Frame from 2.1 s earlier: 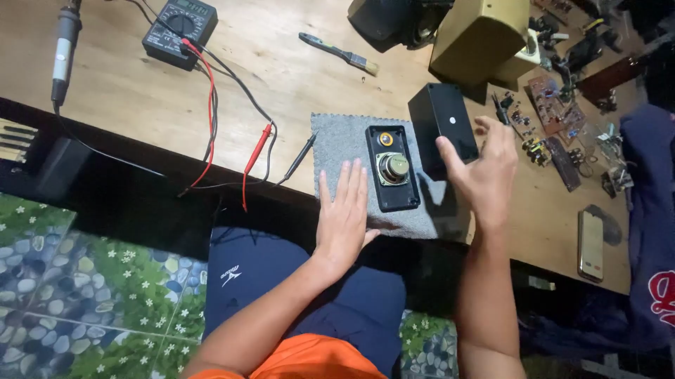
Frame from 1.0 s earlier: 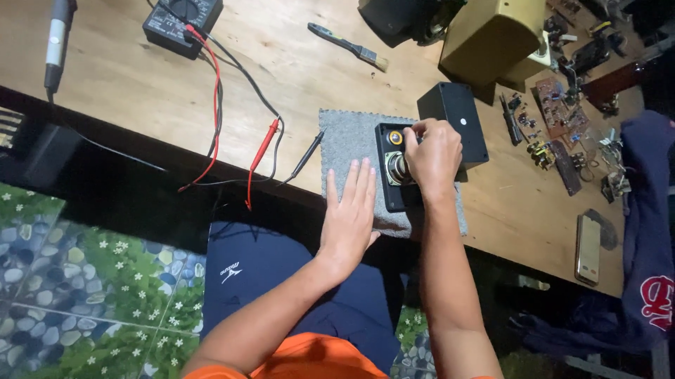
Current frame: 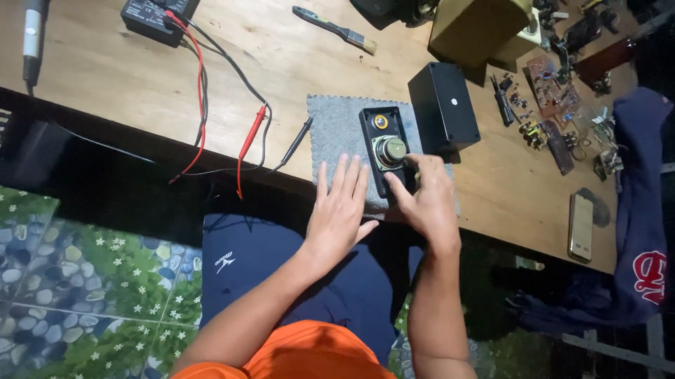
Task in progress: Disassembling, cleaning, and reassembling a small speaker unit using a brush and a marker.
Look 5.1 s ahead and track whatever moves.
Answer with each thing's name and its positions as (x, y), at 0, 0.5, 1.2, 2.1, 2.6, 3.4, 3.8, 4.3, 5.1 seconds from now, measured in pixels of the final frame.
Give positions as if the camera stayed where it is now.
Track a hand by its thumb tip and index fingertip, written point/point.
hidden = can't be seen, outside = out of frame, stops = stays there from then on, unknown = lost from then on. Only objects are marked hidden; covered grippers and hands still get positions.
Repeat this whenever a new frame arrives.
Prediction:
black plastic speaker housing: (444, 107) (444, 107) (444, 107) (431, 106) (444, 105) (437, 109) (453, 100) (412, 133) (254, 202)
left hand: (374, 223)/(367, 167) (379, 213)/(380, 183) (363, 195)/(367, 186) (354, 159)/(358, 156) (351, 158)/(351, 156) (344, 159)/(346, 159) (349, 160)/(350, 140) (388, 158)/(345, 89) (201, 198)/(241, 162)
right hand: (388, 176)/(406, 159) (461, 170)/(454, 154) (450, 144)/(494, 120) (477, 92)/(443, 93) (493, 84)/(440, 111) (466, 133)/(486, 105) (460, 137)/(508, 89) (426, 176)/(427, 156) (323, 252)/(332, 171)

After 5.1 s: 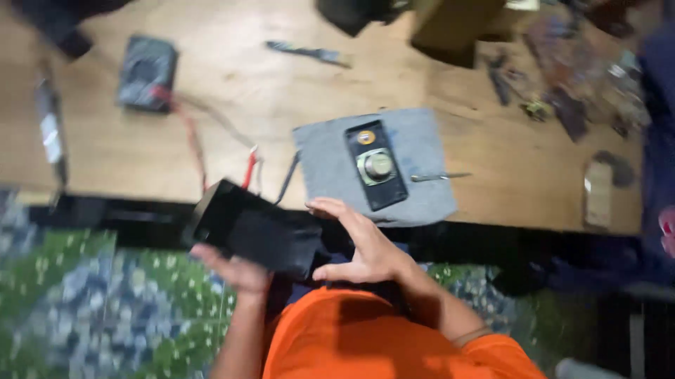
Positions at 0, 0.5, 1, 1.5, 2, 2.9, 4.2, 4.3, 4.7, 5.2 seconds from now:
black plastic speaker housing: (256, 232) (270, 214) (281, 215) (293, 213) (326, 196) (380, 166) (389, 160) (387, 160) stops
black speaker panel with driver: (376, 165) (375, 149) (459, 117) (466, 126) stops
small paintbrush with dark handle: (309, 54) (309, 54) (309, 54) (309, 54) (309, 54) (309, 54) (354, 92) (353, 89) (388, 71) (430, 174)
left hand: (208, 246)/(238, 201) (214, 223)/(252, 178) (227, 218)/(259, 173) (237, 205)/(276, 169) (308, 166)/(318, 166) (389, 171)/(384, 128) (385, 160)/(389, 124) stops
right hand: (313, 281)/(312, 206) (361, 172)/(395, 135) (441, 140)/(480, 113) (360, 190)/(368, 163) (345, 164)/(342, 130) (340, 48)/(336, 15) (353, 101)/(373, 100) (359, 100)/(372, 103) (390, 82)/(389, 74) (435, 188)/(434, 172)

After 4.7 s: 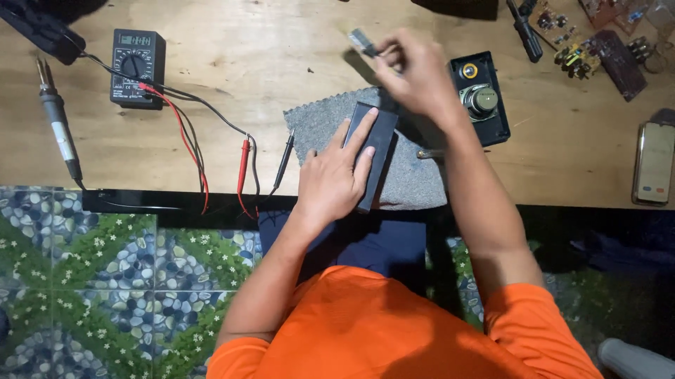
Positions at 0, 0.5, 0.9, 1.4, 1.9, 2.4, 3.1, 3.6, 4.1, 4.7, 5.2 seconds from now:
small paintbrush with dark handle: (374, 51) (427, 162) (433, 170) (413, 157) (436, 151) (419, 149) (435, 152) (470, 80) (324, 59) (314, 47) (329, 50)
right hand: (380, 62)/(377, 54) (435, 176)/(432, 159) (449, 180)/(446, 169) (402, 155)/(410, 150) (438, 147)/(438, 146) (411, 151)/(407, 145) (442, 151)/(437, 152) (446, 72)/(436, 81) (308, 79)/(310, 73) (304, 65)/(303, 62) (320, 72)/(318, 66)

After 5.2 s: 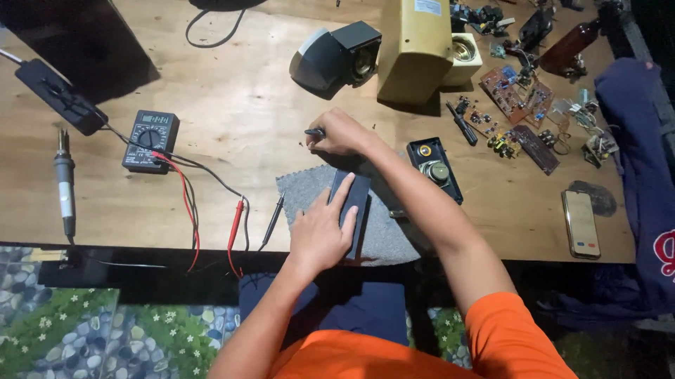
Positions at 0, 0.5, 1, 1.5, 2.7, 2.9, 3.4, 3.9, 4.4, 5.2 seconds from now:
small paintbrush with dark handle: (316, 133) (309, 138) (317, 125) hidden (394, 212) (396, 212) (395, 208) (387, 222) (391, 225) (404, 232)
right hand: (309, 148)/(307, 144) (299, 155)/(298, 149) (314, 140)/(312, 134) (499, 123)/(512, 124) (373, 207)/(373, 203) (398, 206)/(395, 211) (390, 202)/(386, 206) (369, 215)/(368, 219) (391, 221)/(389, 226) (396, 225)/(390, 235)

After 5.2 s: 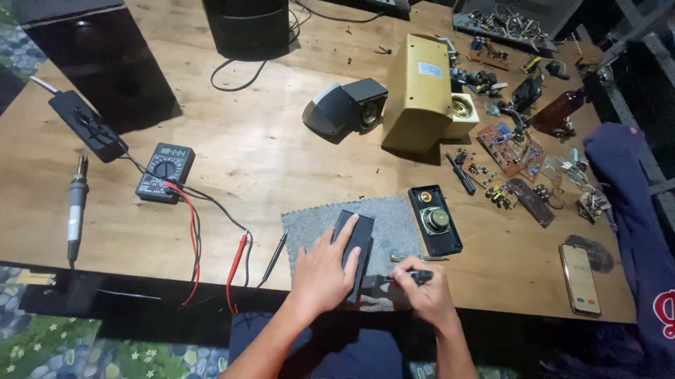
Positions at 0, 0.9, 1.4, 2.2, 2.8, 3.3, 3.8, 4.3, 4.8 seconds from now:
small paintbrush with dark handle: (406, 277) (386, 288) (392, 288) (401, 268) (392, 264) (397, 254) (396, 254) (392, 258) (402, 257)
right hand: (399, 269)/(392, 279) (371, 283)/(365, 290) (388, 280)/(383, 290) (396, 263)/(387, 267) (380, 257)/(376, 257) (395, 245)/(391, 256) (391, 245)/(380, 245) (383, 247)/(372, 249) (405, 242)/(390, 251)

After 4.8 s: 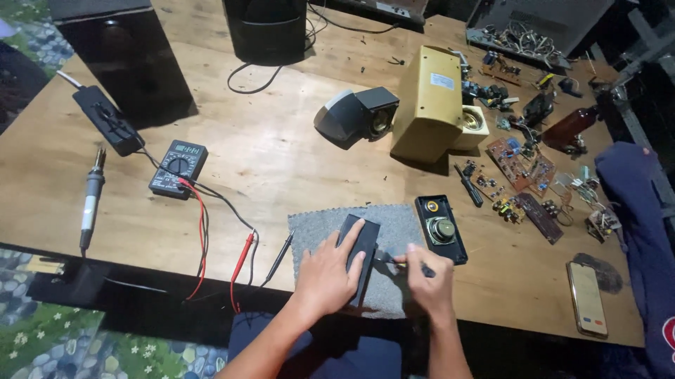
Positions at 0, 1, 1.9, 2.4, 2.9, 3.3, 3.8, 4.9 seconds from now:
black plastic speaker housing: (359, 258) (359, 256) (358, 258) (360, 257) (360, 257) (368, 263) (370, 264) (375, 245)
small paintbrush with dark handle: (406, 263) (392, 271) (403, 271) (391, 285) (410, 283) (400, 294) (387, 311) (403, 282)
left hand: (363, 254)/(362, 220) (364, 254)/(362, 219) (364, 254)/(362, 220) (364, 254)/(363, 220) (365, 254)/(363, 220) (373, 271)/(348, 219) (369, 274)/(357, 218) (362, 235)/(381, 225)
right hand: (410, 249)/(394, 257) (380, 258)/(375, 273) (403, 253)/(389, 268) (374, 272)/(374, 292) (398, 265)/(391, 289) (378, 274)/(373, 276) (373, 286)/(373, 264) (384, 274)/(380, 274)

